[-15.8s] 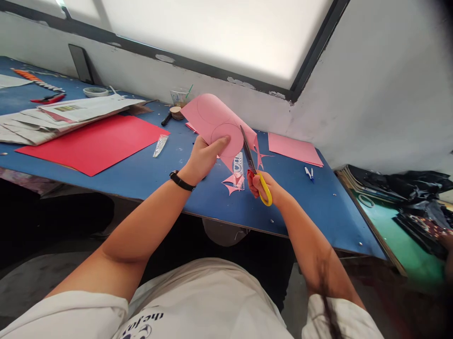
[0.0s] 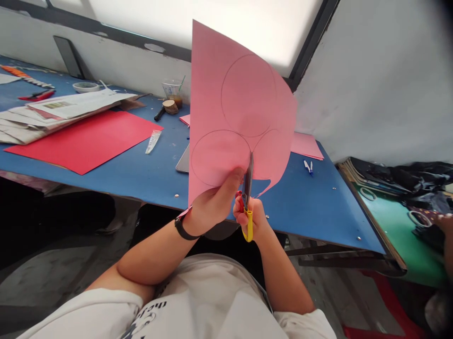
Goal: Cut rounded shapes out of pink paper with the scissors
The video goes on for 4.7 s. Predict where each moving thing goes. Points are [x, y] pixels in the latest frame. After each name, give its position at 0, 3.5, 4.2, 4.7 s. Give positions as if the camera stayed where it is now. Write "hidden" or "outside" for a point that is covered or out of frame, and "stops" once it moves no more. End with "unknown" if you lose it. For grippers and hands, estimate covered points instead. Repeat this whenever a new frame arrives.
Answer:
pink paper sheet with drawn circles: [239, 115] hidden [265, 127] [270, 129]

